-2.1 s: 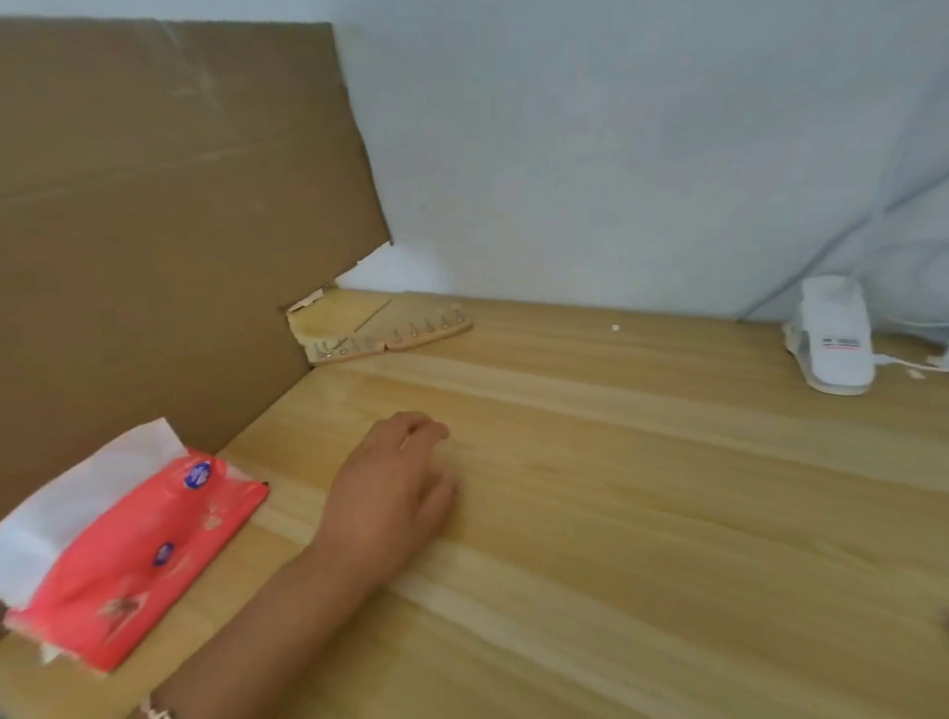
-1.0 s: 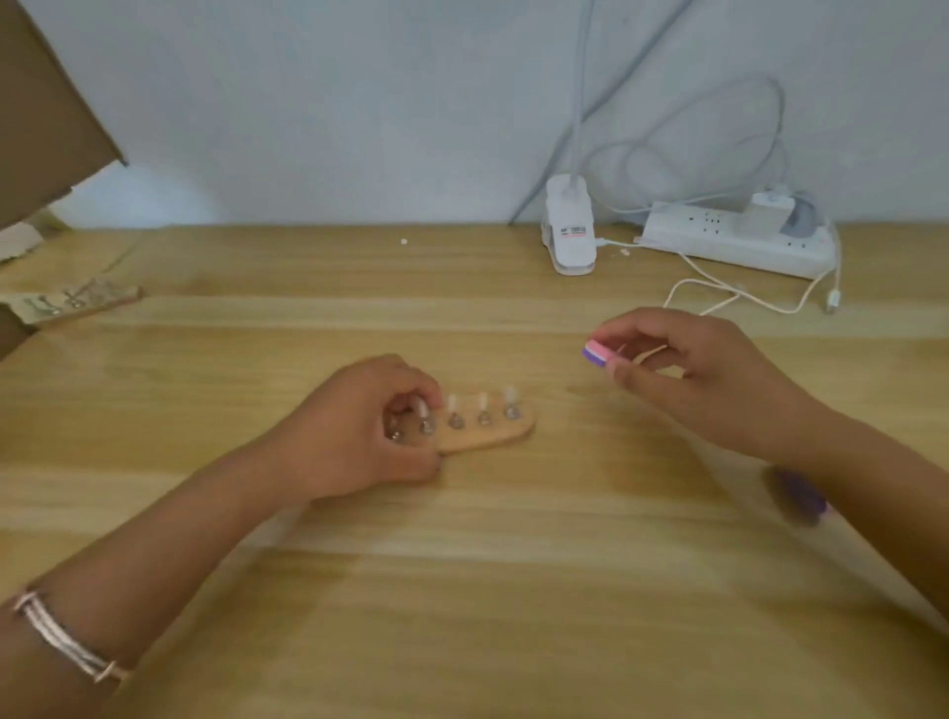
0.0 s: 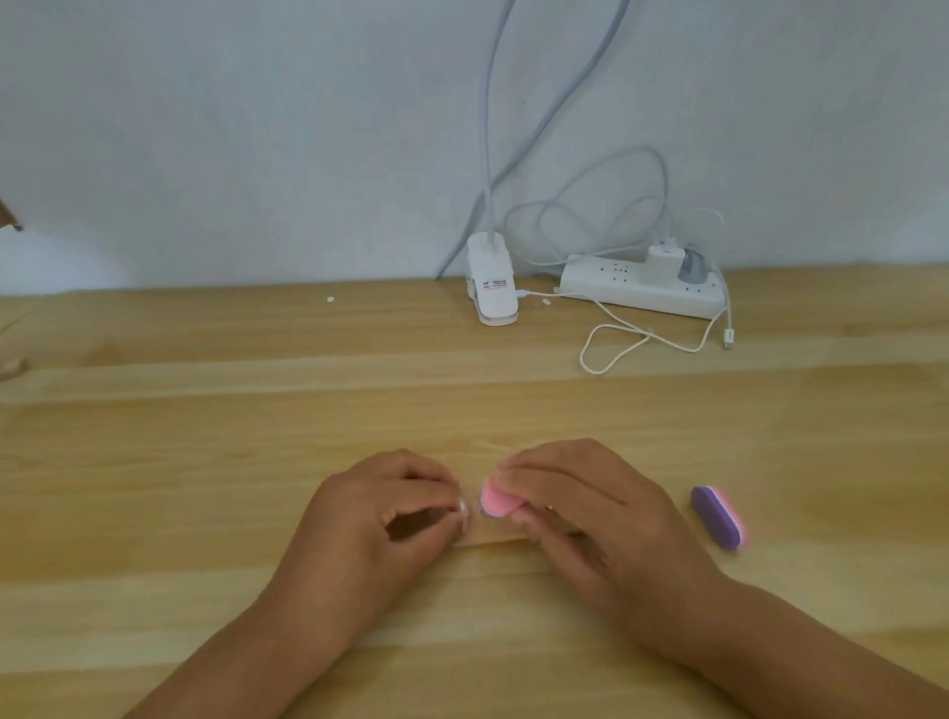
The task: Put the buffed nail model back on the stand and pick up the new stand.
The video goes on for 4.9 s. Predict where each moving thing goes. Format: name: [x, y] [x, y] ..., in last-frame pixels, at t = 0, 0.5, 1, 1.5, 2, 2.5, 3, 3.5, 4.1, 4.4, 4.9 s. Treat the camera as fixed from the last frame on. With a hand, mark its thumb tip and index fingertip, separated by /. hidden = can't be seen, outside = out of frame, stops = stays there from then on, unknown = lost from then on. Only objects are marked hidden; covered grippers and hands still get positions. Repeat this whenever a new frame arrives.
pink and purple nail buffer: [506, 497] [536, 461] [508, 483] [493, 500] [495, 499] [511, 478] [524, 463] [525, 464] [518, 469] [525, 460] [494, 501]
clear nail model on metal holder: [461, 510] [479, 481] hidden hidden hidden hidden [494, 489] [495, 488] [484, 484] [483, 476] hidden
left hand: [466, 516]/[473, 517] [489, 496]/[502, 481] [491, 489]/[510, 491] [502, 491]/[506, 507] [499, 487]/[511, 499] [497, 491]/[509, 495] [497, 495]/[520, 500] [499, 493]/[518, 495] [485, 481]/[509, 506] [471, 482]/[506, 494] [487, 492]/[496, 530]
right hand: [520, 492]/[501, 473] [549, 474]/[528, 436] [535, 482]/[510, 448] [525, 489]/[496, 461] [522, 493]/[497, 460] [534, 478]/[511, 443] [541, 474]/[522, 439] [541, 473]/[522, 443] [534, 475]/[519, 455] [538, 471]/[525, 441] [528, 490]/[496, 465]

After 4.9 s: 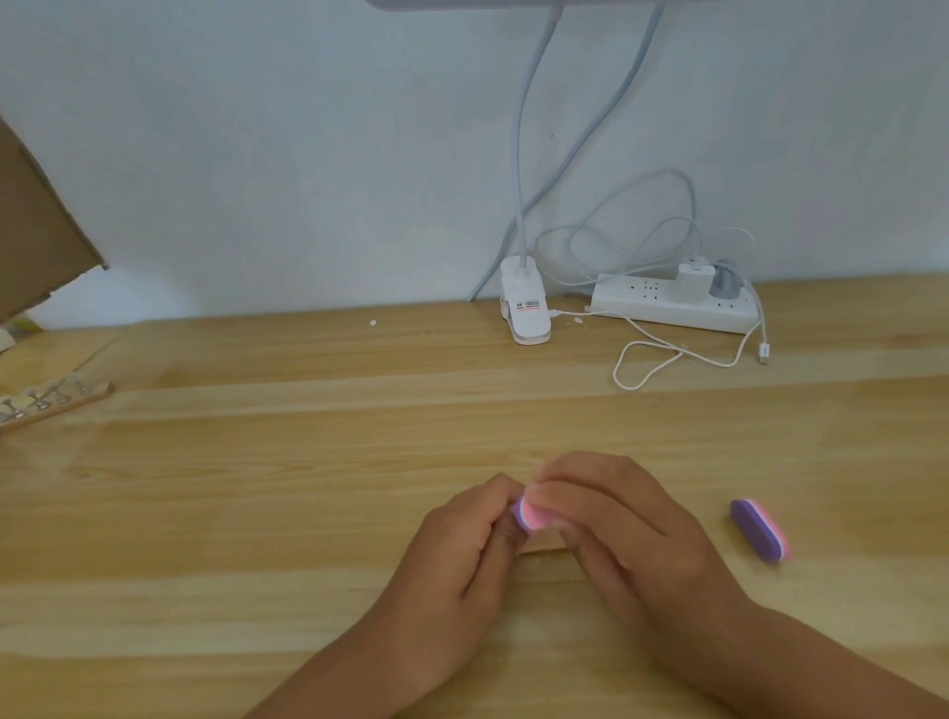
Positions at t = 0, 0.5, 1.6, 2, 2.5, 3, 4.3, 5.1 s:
pink and purple nail buffer: [535, 513] [531, 526] [562, 477] [544, 503] [532, 517] [530, 525] [548, 497] [546, 495]
left hand: [529, 504]/[539, 541] [528, 501]/[546, 533] [530, 500]/[550, 518] [540, 510]/[557, 510] [548, 517]/[553, 504] [546, 518]/[551, 509] [542, 513]/[551, 507] [549, 509]/[549, 507]
right hand: [567, 504]/[537, 480] [560, 509]/[529, 490] [583, 483]/[558, 450] [567, 500]/[537, 475] [557, 505]/[533, 481] [563, 511]/[532, 492] [570, 497]/[542, 469] [567, 494]/[544, 469]

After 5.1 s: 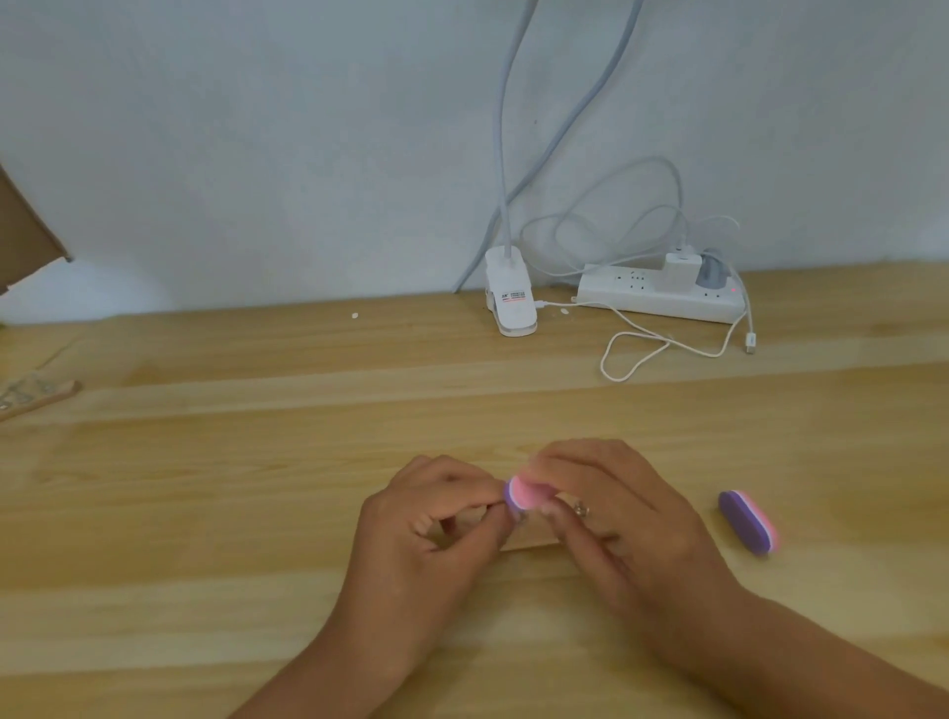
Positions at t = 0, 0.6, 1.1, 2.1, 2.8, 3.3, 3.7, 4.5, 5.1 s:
pink and purple nail buffer: [529, 492] [540, 476] [551, 467] [549, 464] [560, 450] [526, 500] [539, 479] [529, 494] [555, 464]
clear nail model on metal holder: hidden [503, 492] [477, 504] [484, 510] [481, 518] hidden hidden hidden hidden
clear nail model on metal holder: hidden [512, 510] [512, 510] [512, 510] [518, 507] [515, 507] [513, 508] [512, 497] [511, 488]
left hand: [533, 507]/[533, 505] [506, 499]/[518, 492] [482, 510]/[489, 498] [497, 534]/[492, 507] [522, 504]/[527, 503] [511, 492]/[524, 495] [510, 492]/[522, 506] [518, 492]/[535, 500] [509, 486]/[526, 494]
right hand: [551, 491]/[528, 465] [562, 484]/[539, 453] [566, 476]/[550, 446] [564, 477]/[548, 447] [573, 467]/[556, 438] [553, 494]/[524, 470] [561, 483]/[534, 457] [559, 487]/[535, 461] [570, 479]/[558, 444]

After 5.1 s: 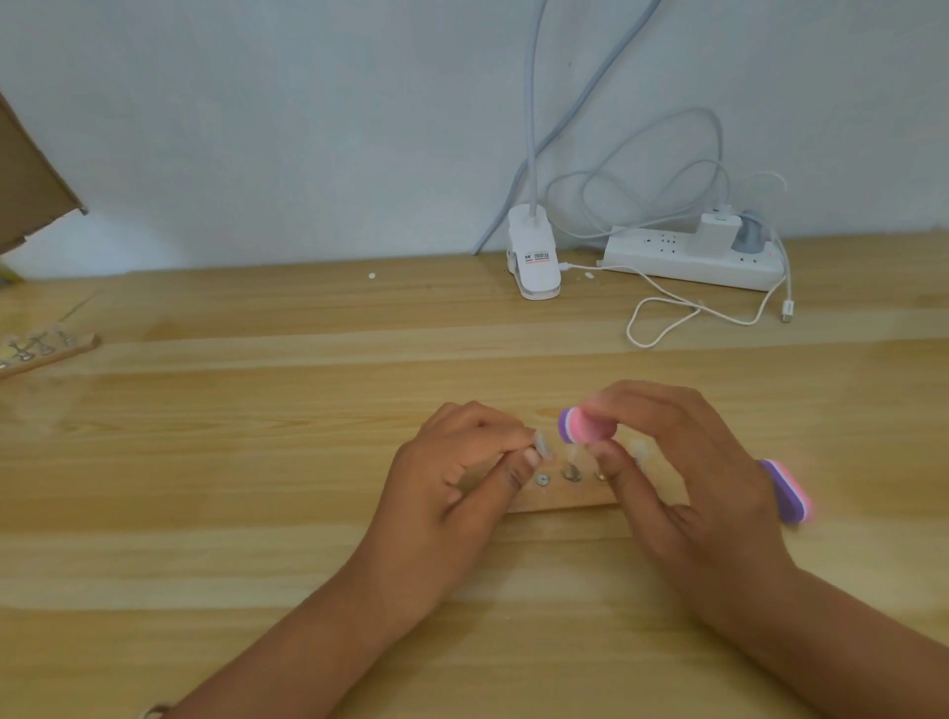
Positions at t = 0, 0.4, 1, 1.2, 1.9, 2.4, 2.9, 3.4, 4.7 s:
pink and purple nail buffer: [586, 424] [553, 463] [553, 475] [581, 431] [568, 455] [581, 437] [600, 422] [572, 438] [559, 466]
left hand: [537, 445]/[554, 454] [538, 447]/[562, 452] [543, 460]/[565, 460] [541, 455]/[560, 475] [552, 458]/[567, 482] [531, 441]/[552, 485] [533, 442]/[560, 484] [538, 446]/[550, 454] [541, 447]/[555, 452]
right hand: [601, 440]/[591, 403] [584, 457]/[558, 430] [580, 466]/[556, 449] [600, 437]/[584, 426] [590, 453]/[570, 435] [602, 441]/[590, 408] [617, 434]/[601, 393] [595, 444]/[572, 404] [589, 459]/[551, 443]

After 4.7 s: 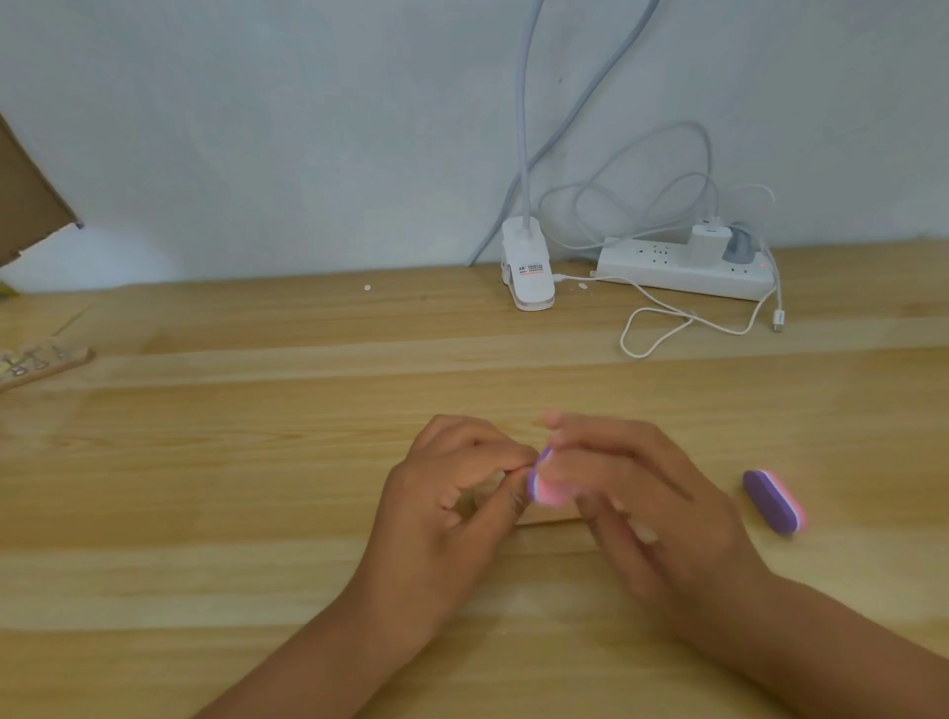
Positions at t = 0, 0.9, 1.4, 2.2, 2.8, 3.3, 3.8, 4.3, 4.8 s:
pink and purple nail buffer: [553, 479] [563, 462] [568, 457] [560, 461] [557, 467] [575, 436] [556, 467] [541, 495] [581, 433]
clear nail model on metal holder: hidden [529, 453] [546, 478] hidden hidden [539, 473] stops
left hand: [535, 461]/[549, 465] [526, 457]/[538, 461] [543, 475]/[555, 478] [554, 477]/[551, 459] [547, 474]/[546, 460] [543, 478]/[544, 464] [540, 476]/[544, 462] [543, 482]/[547, 460] [545, 483]/[547, 474]
right hand: [583, 472]/[544, 457] [589, 466]/[563, 436] [597, 452]/[565, 426] [587, 459]/[553, 443] [587, 459]/[557, 429] [598, 446]/[567, 413] [585, 462]/[556, 435] [576, 480]/[540, 455] [600, 445]/[575, 411]

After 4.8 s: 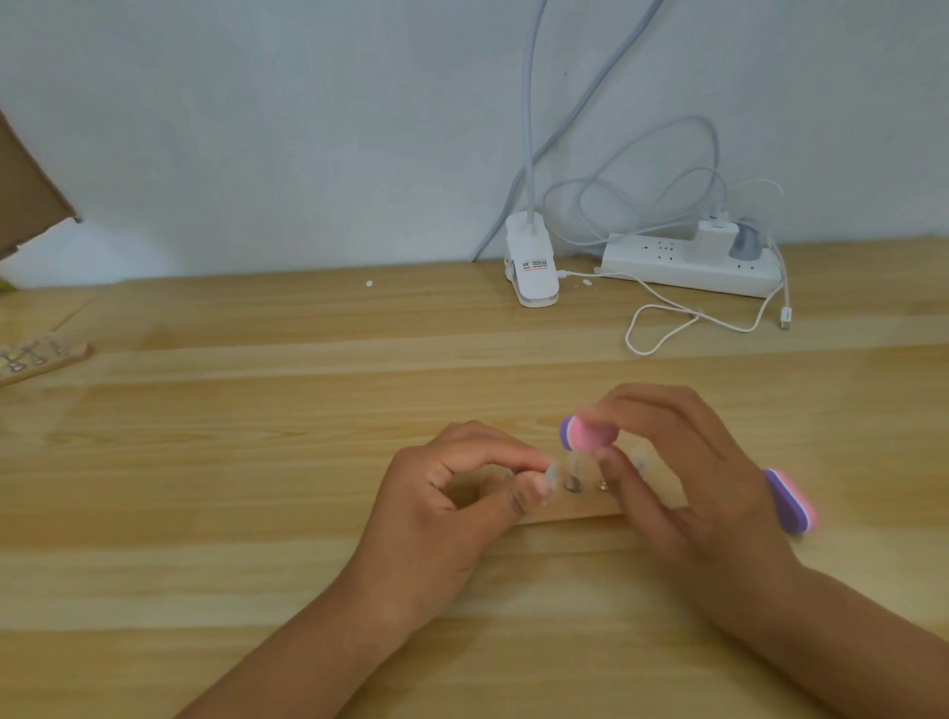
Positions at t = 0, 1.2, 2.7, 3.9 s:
pink and purple nail buffer: [589, 431] [596, 426] [577, 436] [548, 484]
clear nail model on metal holder: [550, 476] [535, 460] [514, 512] hidden
clear nail model on metal holder: [572, 476] [572, 476] [548, 493] hidden
left hand: [553, 482]/[554, 473] [532, 456]/[550, 477] [573, 509]/[563, 489] [535, 468]/[555, 484]
right hand: [608, 443]/[583, 409] [618, 434]/[590, 408] [590, 451]/[567, 417] [585, 466]/[543, 446]

